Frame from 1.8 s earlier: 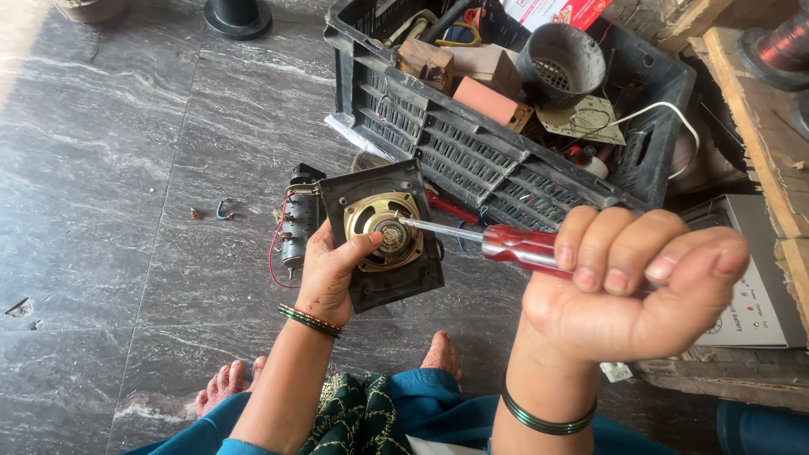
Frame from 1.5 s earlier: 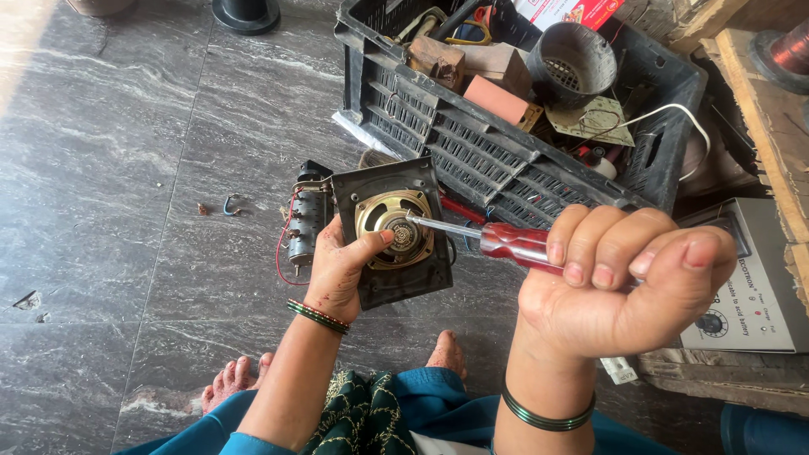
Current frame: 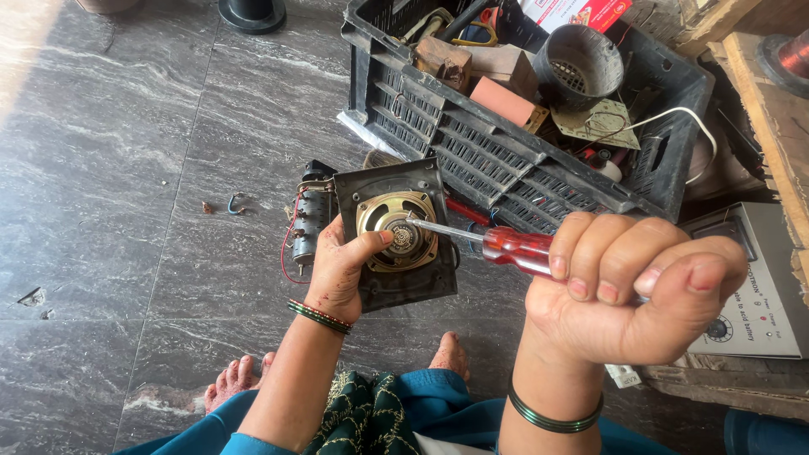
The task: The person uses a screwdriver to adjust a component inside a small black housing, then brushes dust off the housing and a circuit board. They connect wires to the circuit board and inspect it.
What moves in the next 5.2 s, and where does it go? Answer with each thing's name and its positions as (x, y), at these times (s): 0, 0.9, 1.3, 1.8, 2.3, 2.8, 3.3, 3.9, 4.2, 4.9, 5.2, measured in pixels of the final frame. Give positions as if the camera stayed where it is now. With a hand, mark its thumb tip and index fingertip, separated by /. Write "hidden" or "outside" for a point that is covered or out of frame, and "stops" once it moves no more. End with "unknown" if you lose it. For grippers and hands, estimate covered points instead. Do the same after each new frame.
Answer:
red-handled screwdriver: (528, 250) (520, 248) (521, 248) (514, 254) (511, 260) (501, 255) (522, 252) (515, 249) (517, 249) (532, 254) (512, 242)
right hand: (717, 264)/(652, 281) (689, 270)/(642, 282) (704, 275)/(654, 281) (681, 283)/(640, 294) (683, 322)/(642, 318) (653, 306)/(616, 305) (685, 307)/(646, 304) (662, 285)/(629, 292) (670, 286)/(640, 290) (710, 301)/(665, 295) (467, 217)/(484, 203)

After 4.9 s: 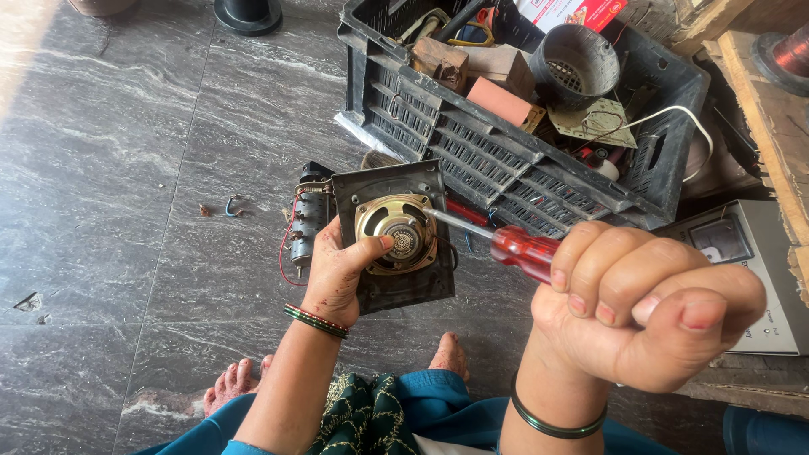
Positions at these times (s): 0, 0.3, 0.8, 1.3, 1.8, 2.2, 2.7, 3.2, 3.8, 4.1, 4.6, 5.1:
black housing with brass speaker: (394, 235) (389, 232) (381, 231) (382, 231) (383, 231) (390, 232) (402, 236) (401, 230) (385, 251) (384, 253) (394, 248) (395, 247)
red-handled screwdriver: (531, 254) (510, 242) (440, 231) (447, 228) (477, 208) (467, 207) (480, 208) (473, 207) (432, 221) (434, 222) (445, 219) (450, 217)
left hand: (389, 242)/(383, 207) (382, 240)/(378, 204) (379, 238)/(375, 202) (379, 238)/(374, 203) (375, 233)/(370, 203) (379, 230)/(370, 195) (398, 237)/(382, 198) (433, 252)/(318, 180) (408, 249)/(339, 199) (407, 245)/(338, 199) (421, 280)/(351, 186) (416, 265)/(360, 191)
right hand: (709, 300)/(664, 293) (465, 218)/(482, 203) (408, 220)/(399, 208) (410, 225)/(405, 212) (443, 190)/(449, 184) (432, 191)/(442, 190) (441, 198)/(451, 201) (434, 197)/(443, 199) (400, 217)/(408, 220) (401, 221)/(408, 221) (412, 214)/(420, 217) (416, 211)/(424, 211)

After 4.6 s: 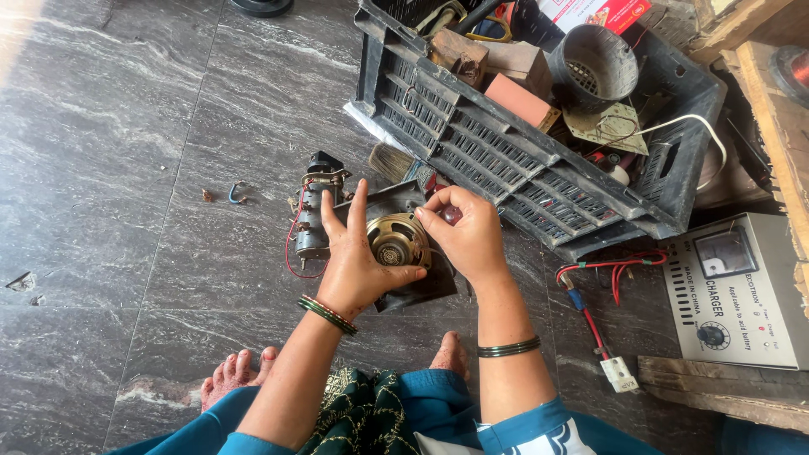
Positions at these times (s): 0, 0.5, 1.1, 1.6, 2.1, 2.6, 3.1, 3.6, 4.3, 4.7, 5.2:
black housing with brass speaker: (398, 244) (400, 243) (400, 242) (398, 240) (397, 236) (395, 234) (397, 233) (401, 227) (409, 231) (406, 230) (395, 246)
red-handled screwdriver: (451, 217) (457, 215) (460, 215) (462, 216) (461, 217) (456, 218) (455, 216) (474, 258) (467, 265) (461, 263) (457, 265)
left hand: (424, 278)/(358, 178) (420, 262)/(367, 184) (419, 262)/(366, 184) (422, 258)/(368, 182) (419, 255)/(372, 175) (420, 251)/(367, 173) (424, 248)/(375, 171) (418, 258)/(398, 175) (423, 263)/(414, 183) (424, 264)/(401, 179) (400, 231)/(354, 189)
right hand: (419, 210)/(426, 213) (422, 208)/(431, 208) (425, 209)/(431, 209) (427, 214)/(432, 211) (424, 210)/(426, 199) (422, 208)/(423, 198) (423, 204)/(432, 196) (429, 211)/(437, 201) (436, 218)/(443, 199) (431, 215)/(435, 200) (414, 225)/(417, 209)

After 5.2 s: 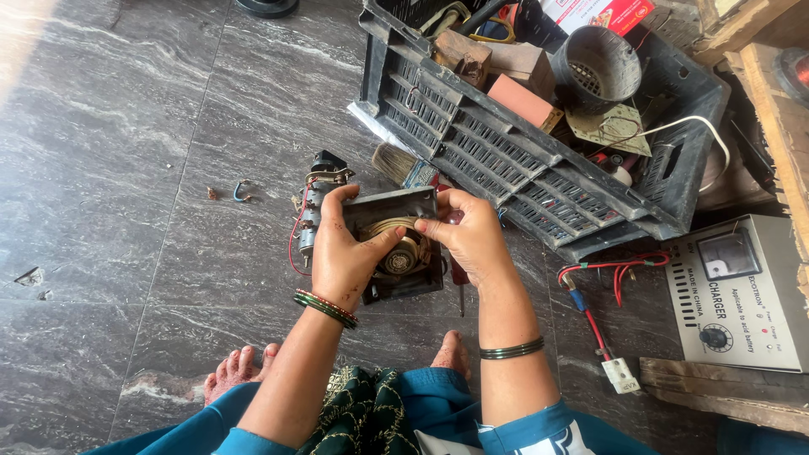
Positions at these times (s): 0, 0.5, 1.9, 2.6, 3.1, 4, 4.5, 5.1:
black housing with brass speaker: (397, 245) (399, 252) (390, 260) stops
red-handled screwdriver: (459, 265) (464, 268) (508, 232) (505, 231) (503, 231) (482, 201) (470, 207) (480, 202)
left hand: (403, 230)/(356, 188) (405, 236)/(388, 218) (382, 230)/(367, 215) (390, 231)/(380, 222) (391, 231)/(380, 219) (382, 233)/(367, 219) (376, 233)/(362, 218) (382, 231)/(371, 221)
right hand: (416, 225)/(419, 209) (423, 231)/(425, 216) (595, 193)/(584, 205) (579, 192)/(571, 205) (569, 191)/(566, 205) (518, 200)/(514, 149) (483, 221)/(500, 150) (467, 213)/(500, 154)

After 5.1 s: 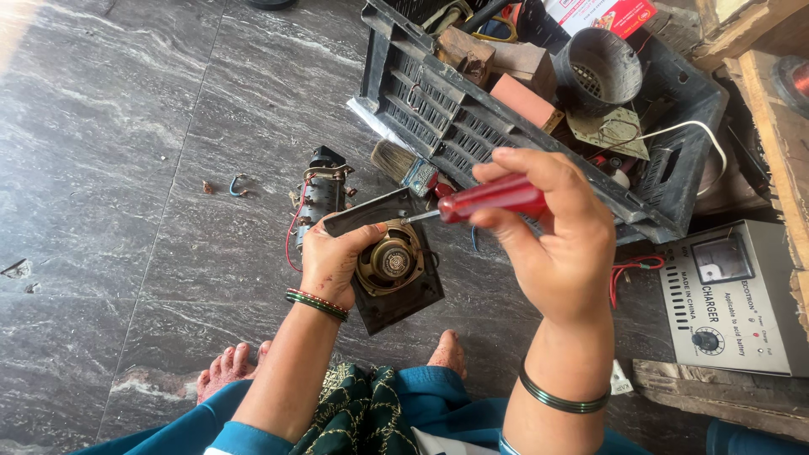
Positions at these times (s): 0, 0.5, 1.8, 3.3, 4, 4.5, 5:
black housing with brass speaker: (386, 260) (383, 263) (393, 271) (391, 268) (409, 270) stops
red-handled screwdriver: (482, 202) (490, 207) (525, 214) (539, 200) (582, 218) (598, 251) (587, 247)
left hand: (380, 229)/(368, 218) (380, 233)/(366, 220) (393, 241)/(382, 226) (389, 237)/(381, 220) (405, 239)/(392, 225) stops
right hand: (469, 213)/(503, 154) (497, 212)/(517, 151) (539, 211)/(563, 174) (561, 207)/(600, 154) (698, 188)/(675, 158) (757, 275)/(690, 240) (739, 258)/(676, 230)

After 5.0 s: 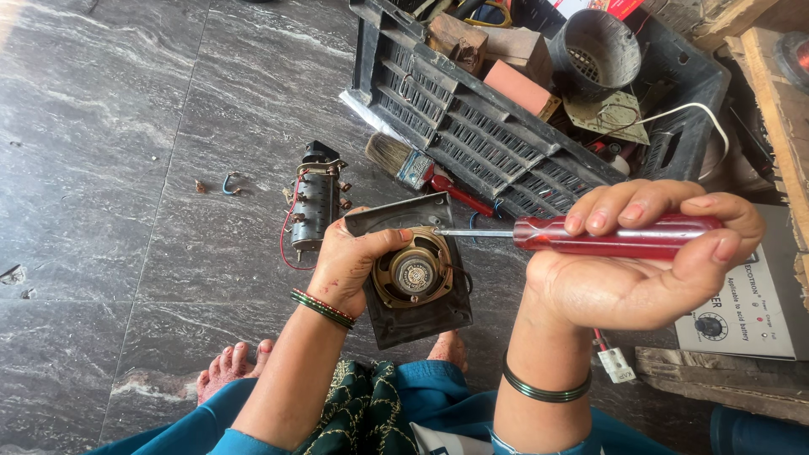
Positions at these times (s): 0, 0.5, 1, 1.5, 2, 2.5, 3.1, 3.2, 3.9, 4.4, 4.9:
black housing with brass speaker: (411, 269) (411, 269) (410, 268) (409, 267) (399, 264) (384, 262) (394, 265) (393, 260) (376, 256) (375, 246) (355, 232)
red-handled screwdriver: (585, 236) (585, 232) (577, 234) (580, 230) (537, 199) (501, 202) (533, 199) (535, 198) (488, 194) (463, 167) (468, 182)
left hand: (404, 235)/(391, 223) (406, 234)/(393, 222) (405, 234)/(392, 221) (404, 232)/(389, 220) (396, 231)/(380, 219) (383, 230)/(367, 218) (397, 236)/(379, 224) (396, 230)/(376, 218) (378, 226)/(361, 214) (368, 213)/(355, 200) (345, 204)/(329, 190)
right hand: (741, 244)/(676, 216) (741, 239)/(675, 213) (730, 239)/(670, 215) (727, 238)/(668, 210) (607, 171)/(610, 147) (495, 209)/(528, 159) (581, 151)/(609, 152) (595, 147)/(612, 148) (489, 174)/(526, 153) (513, 163)/(475, 130) (489, 180)/(512, 180)

